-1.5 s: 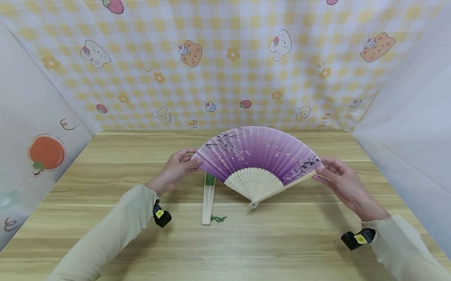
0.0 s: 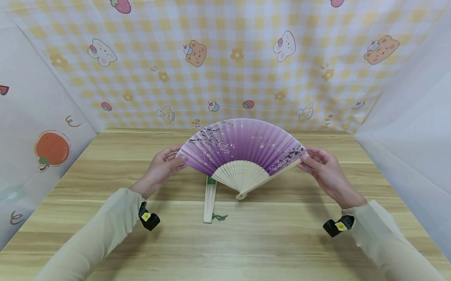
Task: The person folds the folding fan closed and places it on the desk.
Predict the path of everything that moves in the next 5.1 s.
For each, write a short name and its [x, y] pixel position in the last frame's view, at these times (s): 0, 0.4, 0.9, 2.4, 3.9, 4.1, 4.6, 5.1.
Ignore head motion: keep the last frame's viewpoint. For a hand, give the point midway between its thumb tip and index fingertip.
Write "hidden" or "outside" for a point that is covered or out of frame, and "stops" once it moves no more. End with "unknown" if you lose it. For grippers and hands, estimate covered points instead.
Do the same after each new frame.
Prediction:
purple floral folding fan: [241, 156] [239, 155] [238, 156] [237, 163] [239, 169] [239, 171] stops
left hand: [182, 154] [179, 153] [177, 153] [183, 151] [190, 150] [191, 150] [194, 150] [196, 150]
right hand: [302, 154] [300, 151] [298, 150] [289, 149] [286, 151] [285, 151] stops

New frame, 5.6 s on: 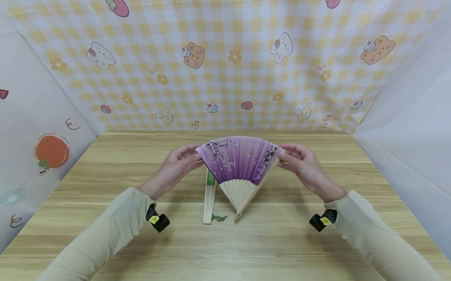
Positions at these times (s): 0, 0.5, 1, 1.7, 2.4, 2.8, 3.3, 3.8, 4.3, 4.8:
purple floral folding fan: [238, 174] [237, 176] [236, 177] [238, 180] [239, 183] [239, 183] [239, 184] [237, 186] stops
left hand: [198, 152] [199, 152] [201, 151] [206, 152] [213, 152] [215, 152] [217, 152] [219, 152] [221, 152] [224, 153]
right hand: [278, 152] [274, 151] [271, 150] [268, 150] [265, 150] [263, 152] [261, 152] [257, 154] [254, 155] [252, 157]

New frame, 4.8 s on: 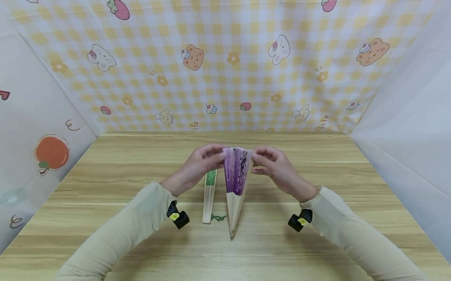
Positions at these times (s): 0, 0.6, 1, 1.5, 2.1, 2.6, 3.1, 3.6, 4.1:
right hand: [250, 156] [247, 158] [246, 159] [246, 159] [244, 157] stops

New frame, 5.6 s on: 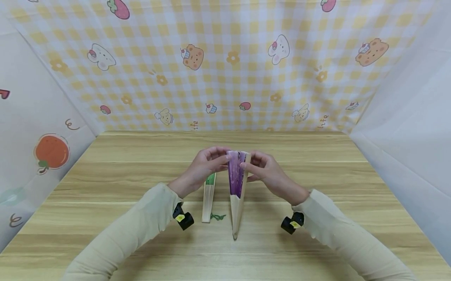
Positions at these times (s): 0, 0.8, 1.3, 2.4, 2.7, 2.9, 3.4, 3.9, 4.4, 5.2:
purple floral folding fan: [237, 191] [238, 193] [237, 194] [239, 195] [239, 196] [239, 196] [237, 191] [237, 185] stops
left hand: [227, 155] [230, 156] [233, 158] [233, 158] [234, 159] [234, 159] [234, 155] [232, 148] [234, 148] [233, 155]
right hand: [240, 165] [237, 164] [235, 166] [238, 164] [240, 163] [239, 164] [238, 159] [237, 152] [237, 151] [238, 156]

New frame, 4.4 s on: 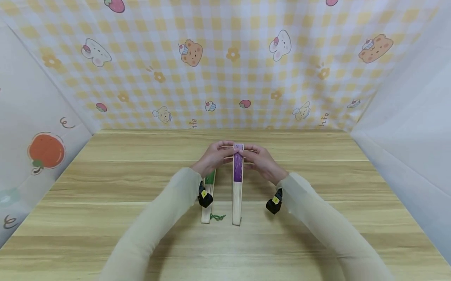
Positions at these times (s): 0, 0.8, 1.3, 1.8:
left hand: [234, 147] [233, 154] [232, 157] [232, 158]

